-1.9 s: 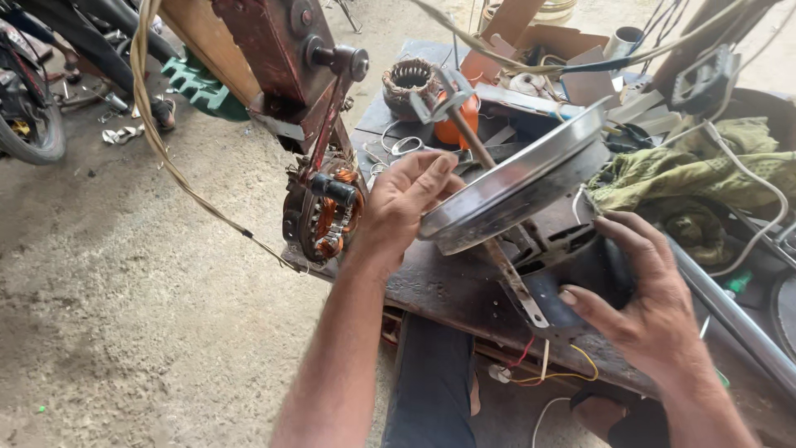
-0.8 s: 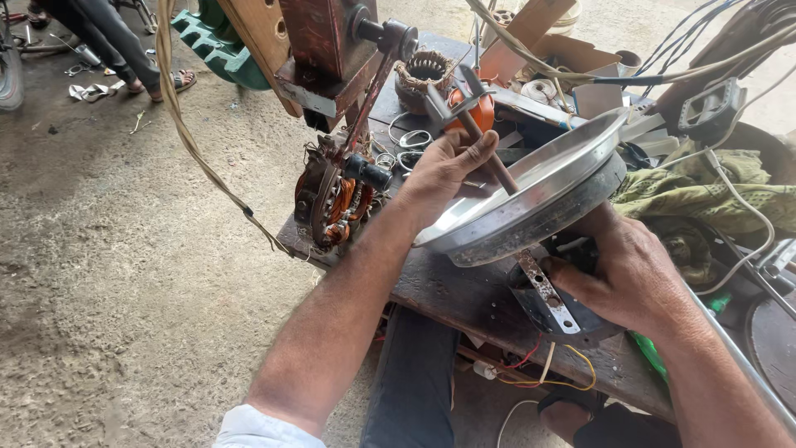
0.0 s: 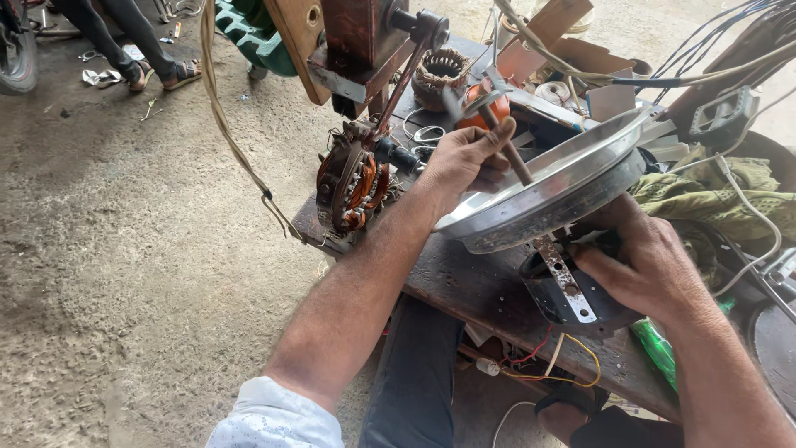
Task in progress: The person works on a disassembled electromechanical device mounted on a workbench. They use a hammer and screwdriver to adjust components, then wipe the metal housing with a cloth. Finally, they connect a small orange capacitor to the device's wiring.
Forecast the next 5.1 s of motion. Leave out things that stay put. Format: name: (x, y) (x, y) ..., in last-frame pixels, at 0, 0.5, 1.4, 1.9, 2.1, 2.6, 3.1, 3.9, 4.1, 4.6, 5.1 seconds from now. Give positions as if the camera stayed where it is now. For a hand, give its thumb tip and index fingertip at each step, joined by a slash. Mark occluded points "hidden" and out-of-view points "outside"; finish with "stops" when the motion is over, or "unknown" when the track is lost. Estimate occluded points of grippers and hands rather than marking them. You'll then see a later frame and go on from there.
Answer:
left hand: (508, 128)/(506, 146) (509, 145)/(518, 142) (510, 143)/(505, 150) (505, 145)/(510, 143) (507, 155)/(525, 145) (496, 148)/(510, 147) (514, 164)/(518, 158) (523, 161)/(520, 159) (513, 153)/(518, 145) (518, 162)/(522, 158) (526, 166)/(529, 171)
right hand: (589, 256)/(585, 207) (625, 237)/(635, 202) (602, 249)/(593, 218) (610, 246)/(602, 210) (608, 246)/(603, 204) (600, 255)/(592, 219) (601, 254)/(594, 224) (602, 250)/(601, 220) (602, 253)/(597, 222) (622, 228)/(601, 204) (528, 353)/(523, 317)

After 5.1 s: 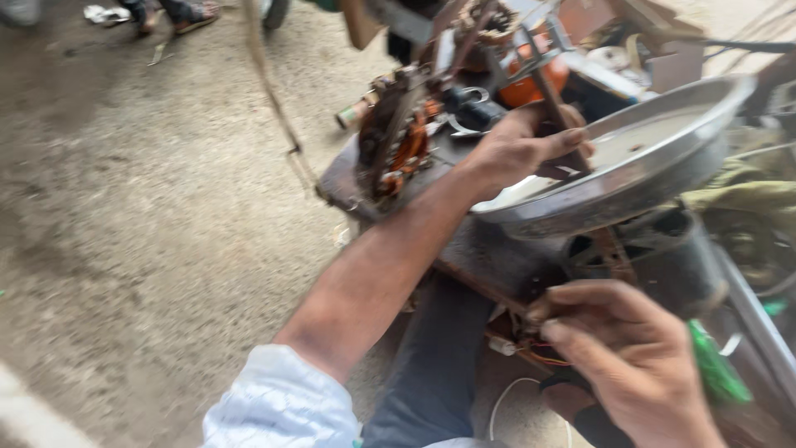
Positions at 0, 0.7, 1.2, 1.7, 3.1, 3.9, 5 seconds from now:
electric motor with steel dish and shaft: (616, 193) (612, 198) (600, 203) (594, 200) (581, 191) (577, 182) (584, 178)
green cloth rag: (752, 187) (752, 187) (752, 187) (788, 185) outside outside outside
left hand: (583, 137)/(584, 144) (579, 134)/(579, 132) (571, 139)/(567, 139) (563, 137)/(560, 133) (555, 138)/(552, 133) (564, 131)/(556, 127) (572, 129)/(566, 127)
right hand: (566, 337)/(563, 300) (500, 346)/(512, 333) outside (758, 201)/(738, 184) (651, 239)/(658, 217) (635, 227)/(648, 200) (602, 232)/(614, 225)

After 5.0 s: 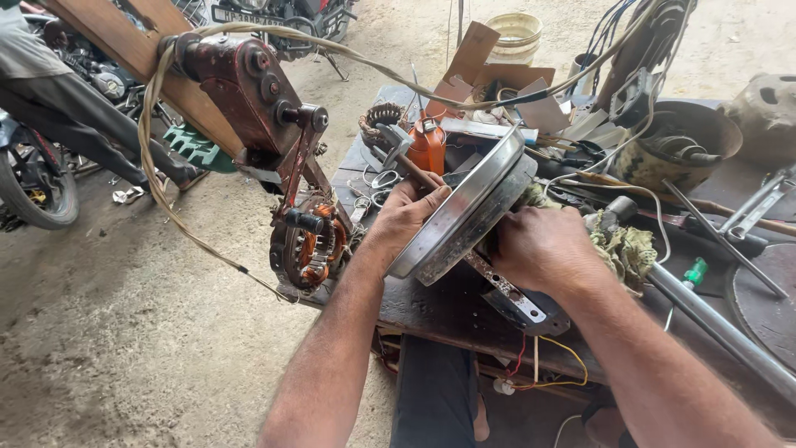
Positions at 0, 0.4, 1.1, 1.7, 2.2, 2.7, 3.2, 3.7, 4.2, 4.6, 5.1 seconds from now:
electric motor with steel dish and shaft: (476, 218) (478, 218) (479, 220) (508, 209) (516, 199) (521, 217) (510, 213) (522, 216) (506, 209) (510, 216) (512, 206)
green cloth rag: (597, 236) (599, 231) (545, 227) (663, 230) (566, 251) (762, 268) (615, 264) (658, 287) (606, 241) (643, 154) (559, 214)
left hand: (447, 186)/(448, 184) (451, 184)/(450, 179) (421, 172)/(424, 194) (472, 224)/(472, 216) (490, 202)/(493, 192) (466, 229)/(459, 233) (495, 199)/(464, 234) (483, 191)/(468, 180) (459, 233)/(441, 259) (417, 222)/(439, 233) (462, 231)/(447, 253)
right hand: (500, 257)/(513, 248) (505, 250)/(484, 241) (530, 229)/(532, 208) (677, 238)/(679, 211) (474, 316)/(495, 253) (755, 287)/(760, 247) (507, 277)/(524, 236) (653, 330)/(653, 303) (524, 259)/(511, 253) (667, 158)/(630, 149) (579, 236)/(532, 211)

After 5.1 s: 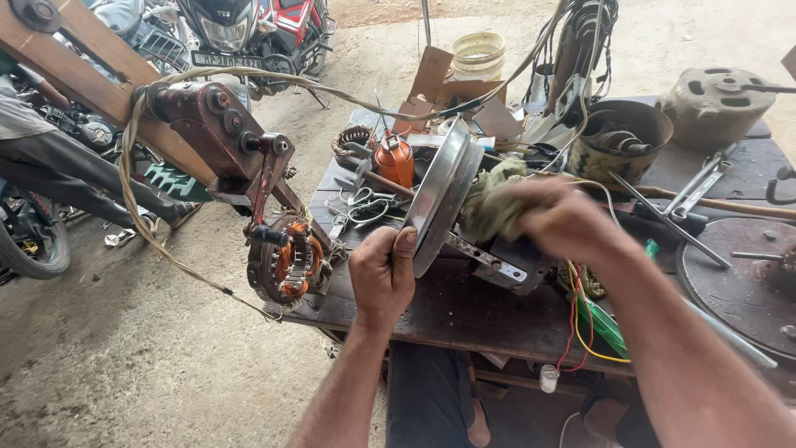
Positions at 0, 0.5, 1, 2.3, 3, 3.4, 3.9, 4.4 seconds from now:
electric motor with steel dish and shaft: (458, 205) (452, 207) (465, 207) (460, 186) (455, 185) (455, 186) (462, 199) (458, 192)
green cloth rag: (504, 209) (532, 236) (516, 280) (534, 218) (535, 214) (536, 212) (629, 176) (550, 212)
left hand: (414, 231)/(407, 253) (455, 136)/(437, 161) (464, 129)/(442, 170) (414, 173)/(417, 176) (409, 171)/(417, 163) (403, 172)/(410, 163) (403, 178)/(409, 169) (410, 179)/(413, 177)
right hand: (523, 227)/(479, 208) (539, 251)/(531, 222) (456, 299)/(451, 278) (473, 245)/(466, 212) (475, 242)/(466, 218) (479, 248)/(471, 230) (657, 172)/(665, 151) (485, 238)/(481, 221)

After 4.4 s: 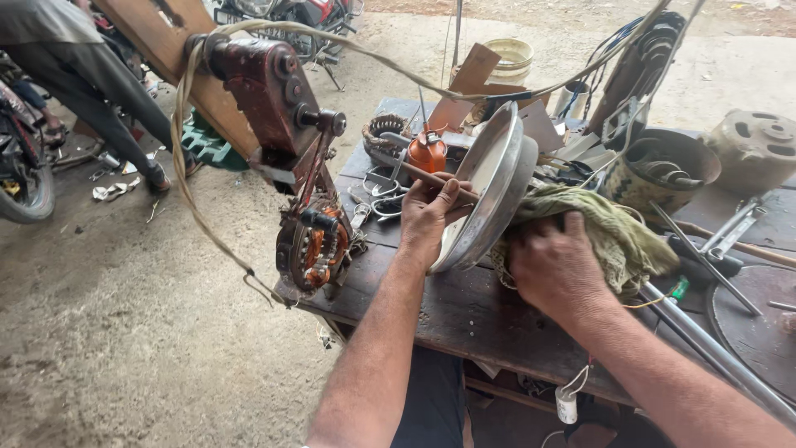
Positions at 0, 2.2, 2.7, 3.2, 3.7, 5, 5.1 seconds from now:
electric motor with steel dish and shaft: (501, 202) (506, 220) (502, 212) (505, 218) (501, 215) (511, 231) (509, 227)
green cloth rag: (597, 236) (697, 285) (614, 261) (712, 259) (604, 246) (619, 228) (619, 228)
left hand: (453, 181)/(455, 179) (458, 190)/(454, 193) (459, 190)/(457, 192) (460, 191)/(458, 193) (459, 190)/(458, 190) (455, 212)/(449, 192) (456, 212)/(449, 190)
right hand: (522, 253)/(520, 235) (738, 289)/(739, 277) (518, 242)/(518, 232) (701, 259)/(706, 239) (527, 267)/(531, 261) (603, 204)/(592, 154) (600, 196)/(612, 153)

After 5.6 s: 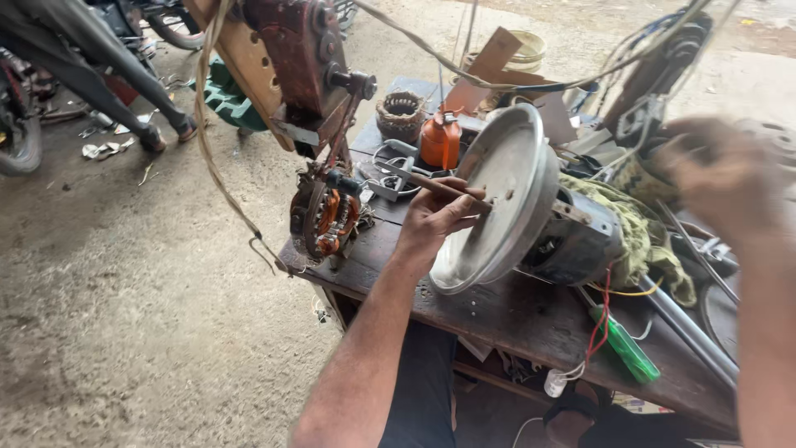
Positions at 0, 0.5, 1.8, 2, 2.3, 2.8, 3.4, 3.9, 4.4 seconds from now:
electric motor with steel dish and shaft: (520, 212) (518, 210) (508, 176) (514, 202) (523, 209) (515, 207) stops
green cloth rag: (628, 230) (651, 224) (429, 216) (443, 281) (467, 270) (441, 229) (522, 204) (483, 252) (471, 183)
left hand: (465, 197)/(467, 181) (453, 241)/(444, 215) (447, 236)/(459, 220) (460, 299)/(470, 283) (487, 268)/(490, 242) (456, 242)/(452, 231) (540, 183)/(528, 142) (491, 294)/(503, 259) (498, 208)/(484, 158)
right hand: (661, 162)/(668, 147) (689, 210)/(682, 194) (520, 153)/(549, 113) (546, 157)/(542, 125) (569, 173)/(556, 147) (554, 198)/(553, 149) (559, 206)/(553, 155) (564, 210)/(557, 159) (565, 209)/(560, 157)

